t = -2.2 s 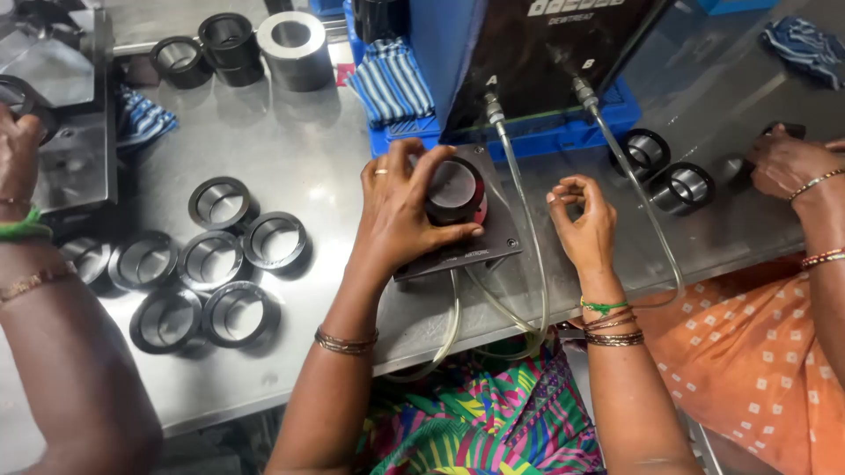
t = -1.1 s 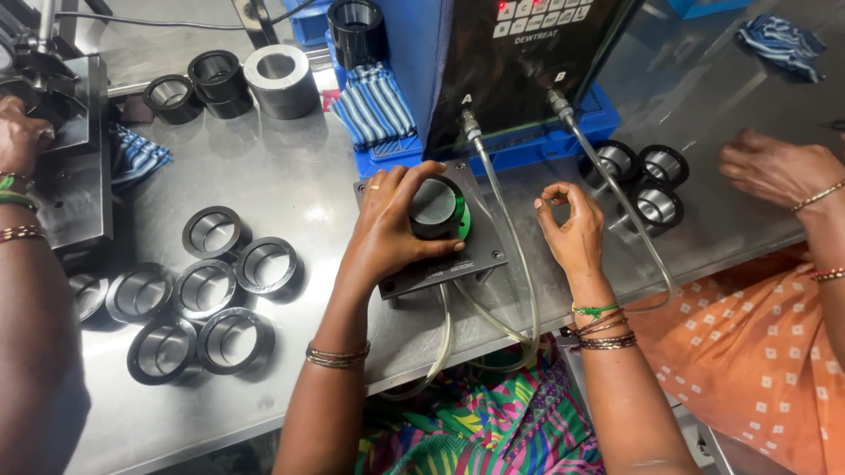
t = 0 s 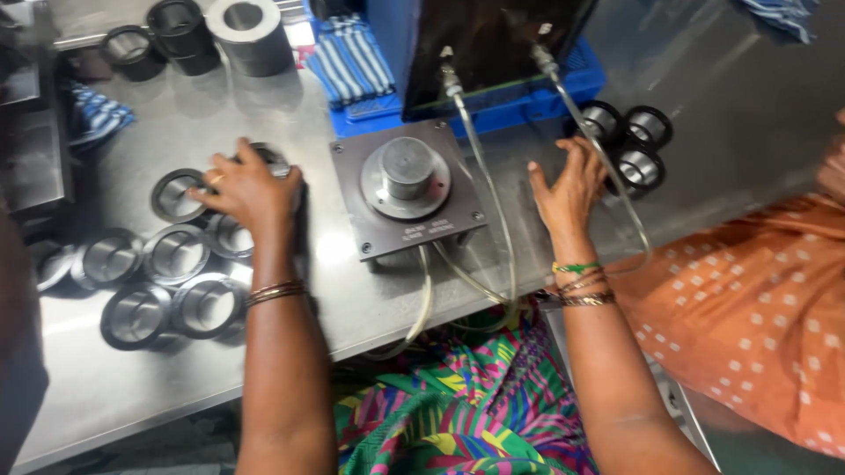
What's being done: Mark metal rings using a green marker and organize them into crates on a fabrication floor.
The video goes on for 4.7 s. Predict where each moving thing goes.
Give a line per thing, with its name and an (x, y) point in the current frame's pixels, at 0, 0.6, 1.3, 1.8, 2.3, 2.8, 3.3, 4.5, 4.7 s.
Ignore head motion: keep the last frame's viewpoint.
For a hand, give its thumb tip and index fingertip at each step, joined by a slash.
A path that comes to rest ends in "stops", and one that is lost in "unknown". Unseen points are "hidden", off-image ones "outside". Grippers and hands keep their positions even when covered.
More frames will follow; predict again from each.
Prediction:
black metal ring: (268, 169) (247, 183) (257, 206) (269, 221) (265, 228) (274, 252) (266, 270) stops
black metal ring: (638, 168) (638, 168) (638, 168) (638, 168) (638, 168) (638, 168) (638, 168) (563, 199) (548, 176)
left hand: (298, 171)/(240, 142) (279, 194)/(231, 164) (285, 221)/(246, 189) (301, 238)/(255, 209) (296, 243)/(252, 216) (308, 272)/(275, 232) (349, 208)/(335, 187) (312, 117)/(352, 127) (306, 121)/(344, 128)
right hand: (534, 167)/(560, 143) (534, 156)/(559, 136) (531, 157)/(556, 136) (538, 163)/(561, 143) (533, 166)/(558, 142) (531, 167)/(553, 144) (532, 167)/(554, 144) (539, 209)/(566, 179) (520, 193)/(542, 150)

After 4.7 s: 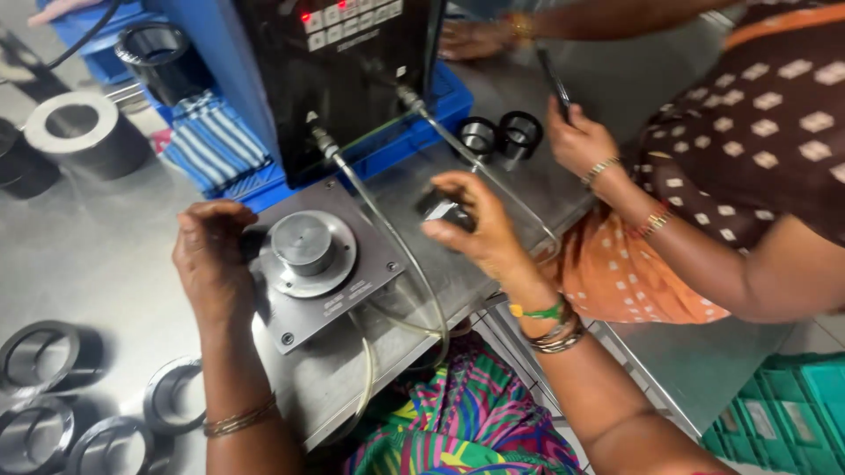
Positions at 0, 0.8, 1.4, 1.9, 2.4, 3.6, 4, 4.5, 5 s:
black metal ring: (448, 210) (299, 231) (295, 234) (307, 239) (303, 245) (290, 255) (95, 247) (107, 293) (92, 350)
black metal ring: (477, 136) (477, 136) (477, 136) (477, 136) (477, 136) (480, 163) (477, 171) (478, 180) (333, 222)
left hand: (180, 220)/(228, 212) (155, 226)/(222, 209) (164, 223)/(230, 207) (162, 222)/(225, 206) (337, 286)/(287, 203) (341, 270)/(302, 211) (185, 213)/(102, 203) (166, 270)/(139, 266) (180, 231)/(170, 233)
right hand: (427, 230)/(438, 182) (277, 268)/(262, 199) (276, 277)/(266, 214) (325, 205)/(325, 148) (548, 131)/(543, 114) (462, 185)/(472, 168) (455, 187)/(475, 180) (458, 195)/(486, 168) (310, 261)/(336, 201)

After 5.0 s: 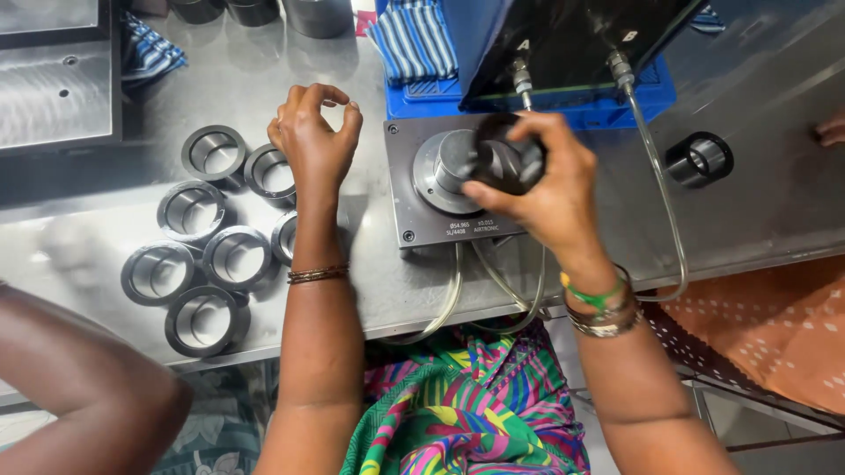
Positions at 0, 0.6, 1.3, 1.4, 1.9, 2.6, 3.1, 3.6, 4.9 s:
black metal ring: (507, 153) (471, 157) (472, 157) (473, 160) (473, 157) (344, 126) (284, 134) (275, 148) (275, 148)
black metal ring: (700, 158) (700, 158) (692, 171) (673, 181) (650, 185) (617, 198) (472, 139) (468, 157) (484, 162)
left hand: (353, 106)/(344, 105) (482, 208)/(465, 112) (490, 209)/(478, 124) (478, 210)/(483, 135) (492, 194)/(479, 121) (374, 142)/(334, 100) (316, 140)/(285, 115) (493, 208)/(468, 103) (498, 205)/(487, 127)
right hand: (469, 180)/(520, 133) (562, 153)/(582, 135) (645, 180)/(680, 171) (636, 185)/(667, 176) (615, 189)/(669, 176) (607, 197)/(638, 178) (438, 170)/(475, 112) (571, 132)/(594, 116) (568, 186)/(578, 179)

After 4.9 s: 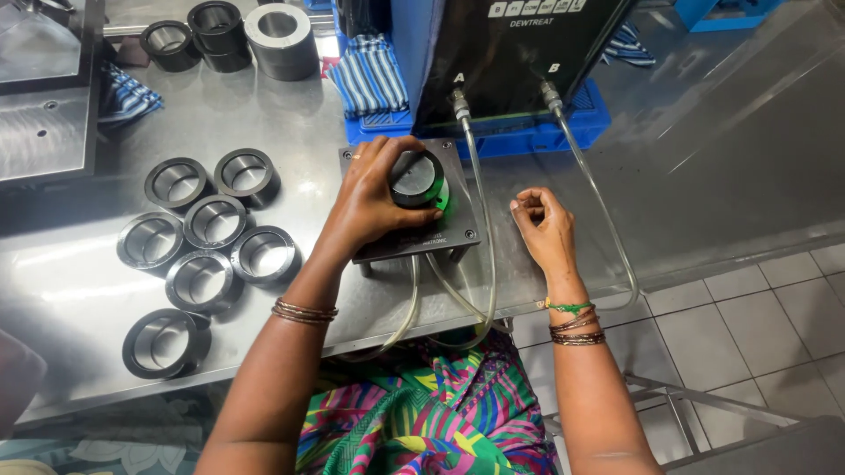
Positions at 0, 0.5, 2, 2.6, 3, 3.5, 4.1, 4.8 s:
black metal ring: (416, 178) (290, 149) (147, 194) stops
blue striped cloth: (368, 77) (368, 77) (368, 77) (374, 54) (360, 161) (366, 117) (453, 159) (506, 263)
left hand: (436, 217)/(421, 149) (332, 167)/(286, 128) (257, 167)/(224, 136) (370, 66)/(371, 48) (390, 220)/(389, 177) (357, 158)/(373, 146) (488, 215)/(471, 180) (549, 332)/(545, 257)
right hand: (513, 204)/(523, 198) (513, 201)/(520, 195) (513, 205)/(520, 202) (514, 206)/(521, 203) (510, 211)/(517, 208) (511, 210)/(519, 207) (515, 214)/(522, 211) (567, 215)/(499, 172)

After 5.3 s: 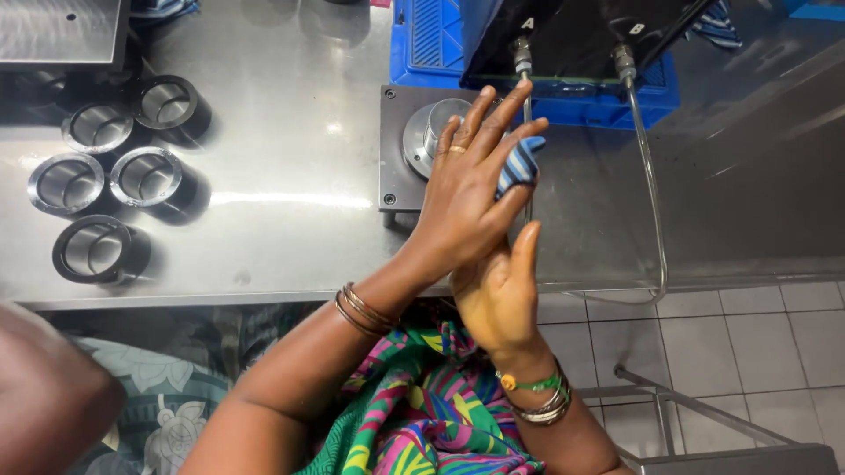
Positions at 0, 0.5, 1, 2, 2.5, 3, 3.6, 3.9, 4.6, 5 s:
blue striped cloth: (519, 164) (408, 78) (426, 2) (429, 21) stops
black metal ring: outside outside outside outside outside (256, 92) (296, 142) (265, 110) (465, 120) (457, 136)
black metal ring: hidden hidden outside outside outside (319, 92) (337, 164) stops
black metal ring: outside outside outside outside outside (325, 124) (342, 196) stops
left hand: (529, 196)/(543, 135) (421, 86)/(420, 57) (456, 77)/(455, 23) outside outside (315, 144)/(307, 103) (317, 181)/(306, 110) (298, 130)/(249, 82) (479, 171)/(468, 76) (473, 182)/(462, 95)
right hand: (531, 228)/(471, 188) (558, 349)/(478, 344) (535, 249)/(538, 245) (557, 270)/(564, 275) (558, 254)/(564, 258) (540, 245)/(549, 250) stops

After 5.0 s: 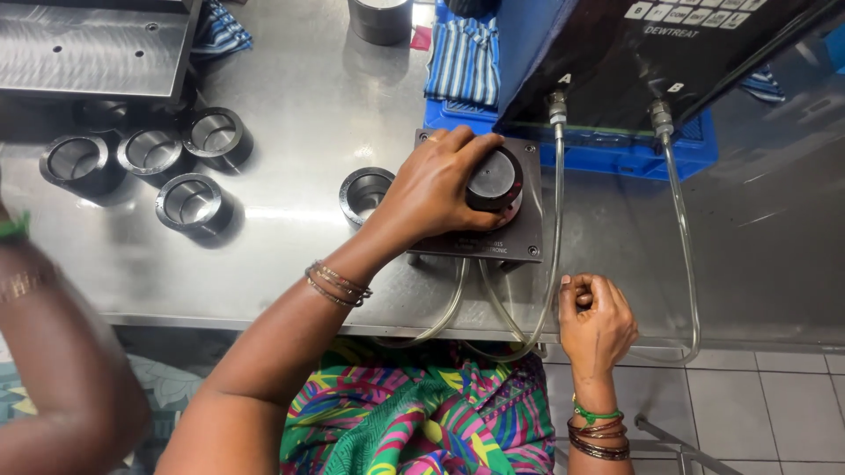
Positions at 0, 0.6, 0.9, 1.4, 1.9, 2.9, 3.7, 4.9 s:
black metal ring: (490, 178) (498, 178) (498, 178) (496, 170) (498, 171) (577, 204) (635, 216) (614, 226)
black metal ring: (366, 194) (366, 194) (366, 194) (366, 194) (366, 194) (366, 194) (387, 207) (509, 173)
left hand: (502, 222)/(496, 138) (498, 134)/(483, 95) (447, 101)/(473, 94) (533, 215)/(478, 100) (521, 214)/(503, 130) (571, 248)/(599, 161) (411, 251)/(395, 172) (530, 201)/(523, 129)
right hand: (566, 279)/(576, 289) (596, 134)/(591, 138) (543, 162)/(545, 154) (530, 174)/(531, 159) (527, 174)/(528, 159) (633, 180)/(563, 184) (604, 222)/(627, 218) (627, 172)/(632, 181)

